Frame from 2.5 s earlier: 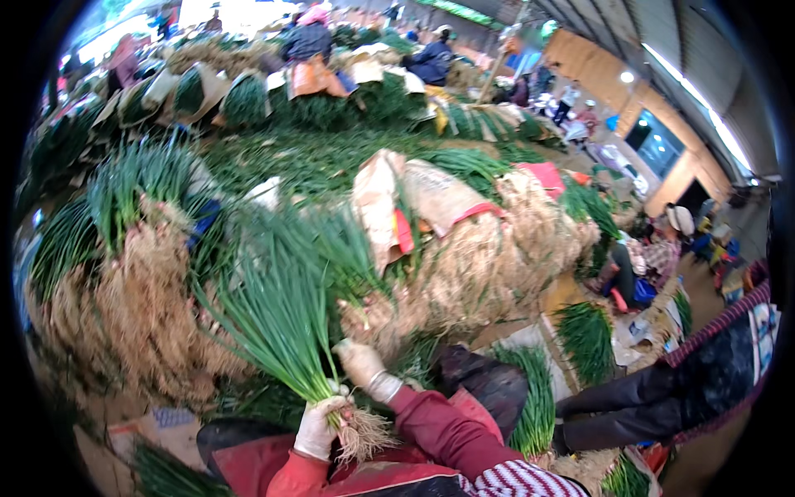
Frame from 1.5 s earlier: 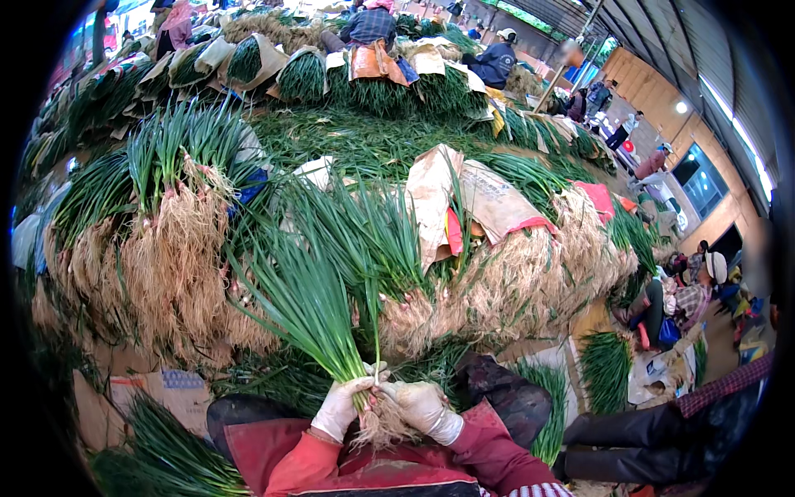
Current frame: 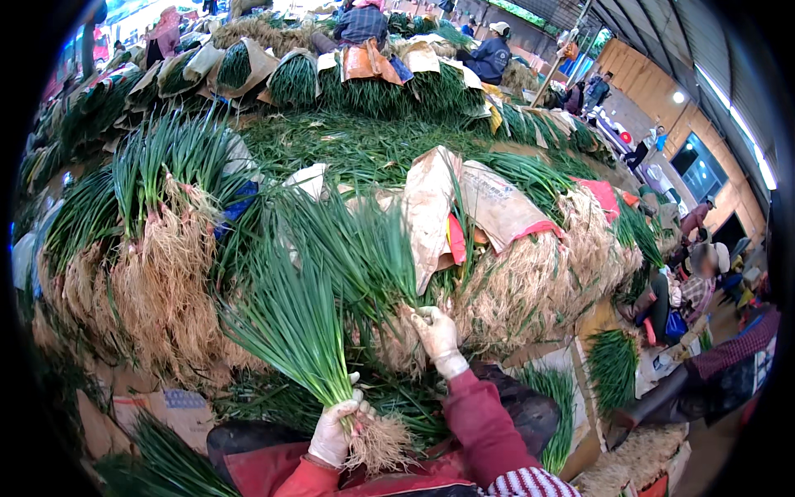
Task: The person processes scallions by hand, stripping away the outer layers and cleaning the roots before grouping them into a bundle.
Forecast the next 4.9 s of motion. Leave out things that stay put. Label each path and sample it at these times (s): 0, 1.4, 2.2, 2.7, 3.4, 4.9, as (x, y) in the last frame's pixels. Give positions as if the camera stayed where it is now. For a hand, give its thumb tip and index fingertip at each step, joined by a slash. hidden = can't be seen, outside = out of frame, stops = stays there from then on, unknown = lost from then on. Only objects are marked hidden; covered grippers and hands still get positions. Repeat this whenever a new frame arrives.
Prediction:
bunch of scallions: (311, 350) (327, 360) (335, 358) (334, 355) (316, 357) (322, 354)
single scallion: (395, 283) (371, 338) (373, 337) (369, 334) (359, 341) hidden
left hand: (354, 404)/(356, 376) (372, 406)/(375, 396) (378, 412)/(380, 401) (377, 412)/(378, 399) (362, 407)/(362, 394) (377, 403)/(375, 390)
right hand: (414, 318)/(420, 310) (376, 375)/(362, 383) (377, 379)/(372, 380) (376, 361)/(382, 349) (426, 344)/(414, 357) (405, 365)/(403, 365)

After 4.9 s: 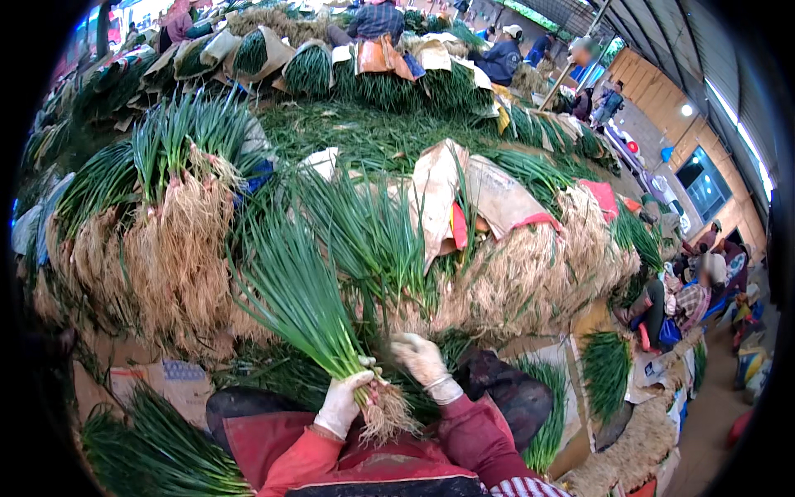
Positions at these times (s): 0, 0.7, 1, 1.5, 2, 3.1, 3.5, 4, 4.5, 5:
single scallion: hidden hidden (396, 276) (401, 271) (379, 309) (369, 316) (363, 316) hidden hidden hidden
left hand: (369, 375)/(368, 363) (363, 378)/(363, 351) (355, 375)/(357, 354) (358, 376)/(360, 353) (351, 376)/(353, 355) (367, 376)/(370, 363) (370, 381)/(373, 369) (366, 381)/(368, 372) (349, 373)/(357, 355) (360, 370)/(366, 355)
right hand: (397, 340)/(395, 341) (395, 312)/(400, 309) (384, 312)/(390, 316) (401, 299)/(410, 300) (391, 340)/(390, 333) (387, 379)/(384, 368) (365, 346)/(356, 354) (355, 342)/(358, 342) (420, 301)/(420, 294) (428, 308)/(431, 302)

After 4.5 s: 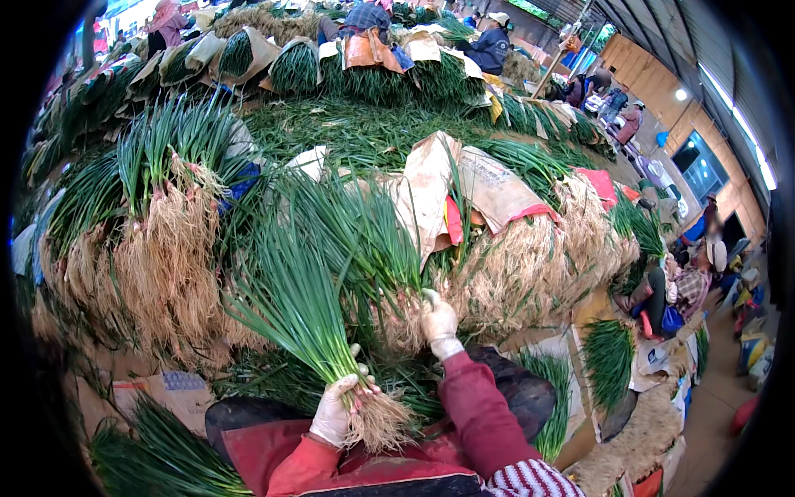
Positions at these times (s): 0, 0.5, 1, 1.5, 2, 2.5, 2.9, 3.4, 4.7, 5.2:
bunch of scallions: (311, 331) (324, 325) (325, 329) (319, 330) (317, 332) (328, 330) (332, 330) (329, 331) (319, 323) (326, 328)
single scallion: (407, 271) (421, 273) (372, 326) (366, 322) hidden hidden hidden hidden hidden hidden
single scallion: hidden hidden hidden hidden (413, 297) (398, 321) (384, 324) (385, 324) hidden hidden
single scallion: hidden hidden hidden hidden hidden hidden hidden hidden (418, 277) (383, 310)
left hand: (353, 378)/(361, 358) (364, 374)/(370, 359) (372, 377)/(378, 367) (366, 381)/(376, 368) (355, 381)/(362, 359) (374, 380)/(379, 366) (376, 384)/(383, 372) (372, 385)/(376, 372) (355, 378)/(360, 350) (370, 379)/(375, 368)
right hand: (425, 299)/(425, 291) (434, 307)/(436, 301) (384, 374)/(381, 370) (371, 344)/(362, 349) (417, 334)/(412, 332) (402, 365)/(403, 360) (382, 352)/(368, 354) (378, 348)/(374, 353) (427, 309)/(428, 320) (383, 354)/(370, 349)

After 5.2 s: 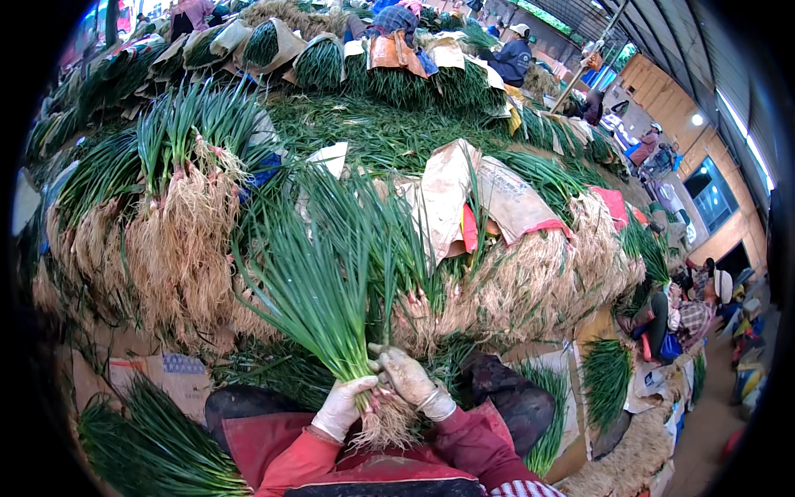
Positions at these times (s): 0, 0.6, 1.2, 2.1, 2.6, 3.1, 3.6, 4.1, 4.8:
single scallion: (388, 311) (375, 310) (369, 315) hidden hidden hidden hidden hidden hidden
single scallion: hidden hidden hidden hidden (414, 272) (378, 327) (381, 311) (368, 315) hidden
right hand: (385, 355)/(372, 349) (372, 351)/(377, 360) (381, 337)/(383, 343) (408, 315)/(411, 318) (423, 307)/(427, 311) (387, 377)/(390, 377) (371, 344)/(380, 352) (377, 344)/(365, 352) (394, 355)/(390, 360)

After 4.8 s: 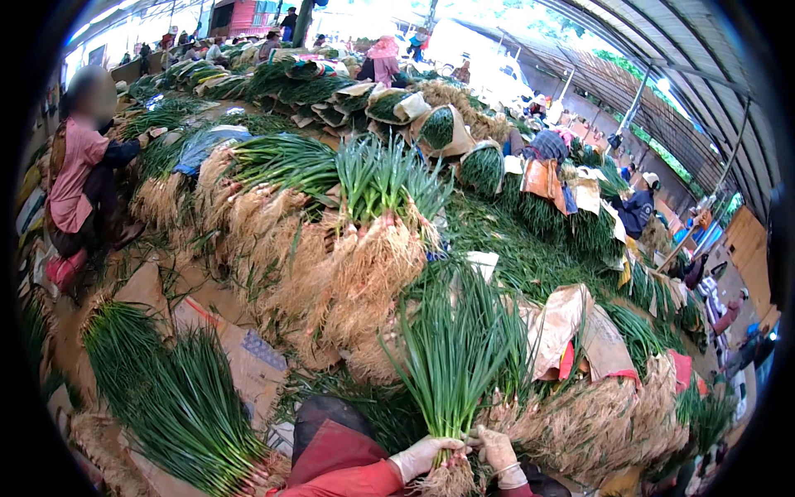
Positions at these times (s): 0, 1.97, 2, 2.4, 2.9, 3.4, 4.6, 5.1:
bunch of scallions: (450, 388) (434, 381) (437, 381) (441, 381) (437, 384) (435, 386) (439, 386) (446, 388)
single scallion: hidden (497, 363) (497, 364) (513, 384) (469, 395) (469, 397) hidden hidden
left hand: (459, 443)/(465, 446) (442, 429)/(449, 421) (442, 430)/(450, 421) (446, 431)/(453, 423) (448, 433)/(455, 427) (442, 432)/(445, 433) (444, 433)/(453, 421) (448, 435)/(459, 428)
right hand: (475, 434)/(467, 438) (503, 390)/(506, 388) (497, 395)/(500, 392) (514, 409)/(517, 408) (467, 439)/(469, 434) (456, 412)/(448, 424) (452, 439)/(452, 442) (500, 412)/(498, 414)

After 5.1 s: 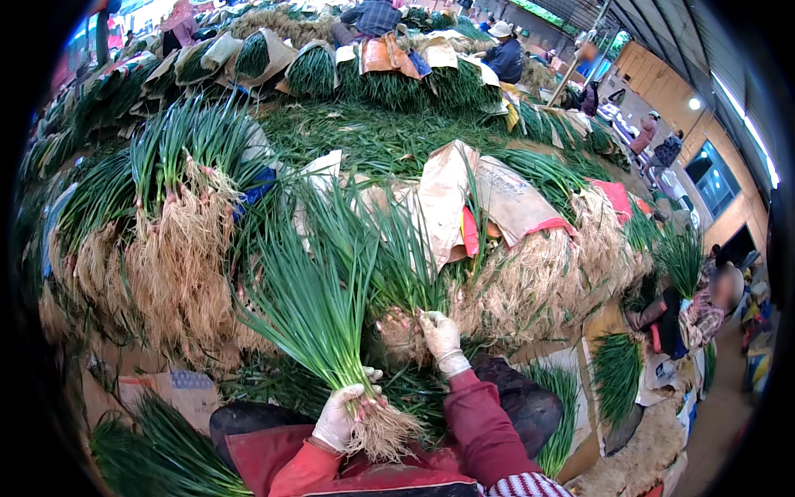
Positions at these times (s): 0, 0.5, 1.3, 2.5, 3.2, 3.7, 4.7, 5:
single scallion: (410, 292) (379, 326) (380, 326) hidden hidden hidden hidden hidden
single scallion: hidden hidden hidden hidden (421, 298) (375, 329) (371, 339) (359, 340)
left hand: (359, 390)/(370, 372) (368, 391)/(377, 383) (351, 392)/(362, 382) (363, 390)/(369, 379) (367, 386)/(378, 367) (374, 388)/(383, 383) (363, 390)/(369, 389) (363, 392)/(371, 378)
right hand: (419, 322)/(421, 322) (376, 366)/(377, 375) (384, 354)/(381, 346) (387, 378)/(391, 379) (429, 329)/(434, 331) (384, 369)/(384, 371) (378, 365)/(367, 369) (381, 375)/(386, 374)

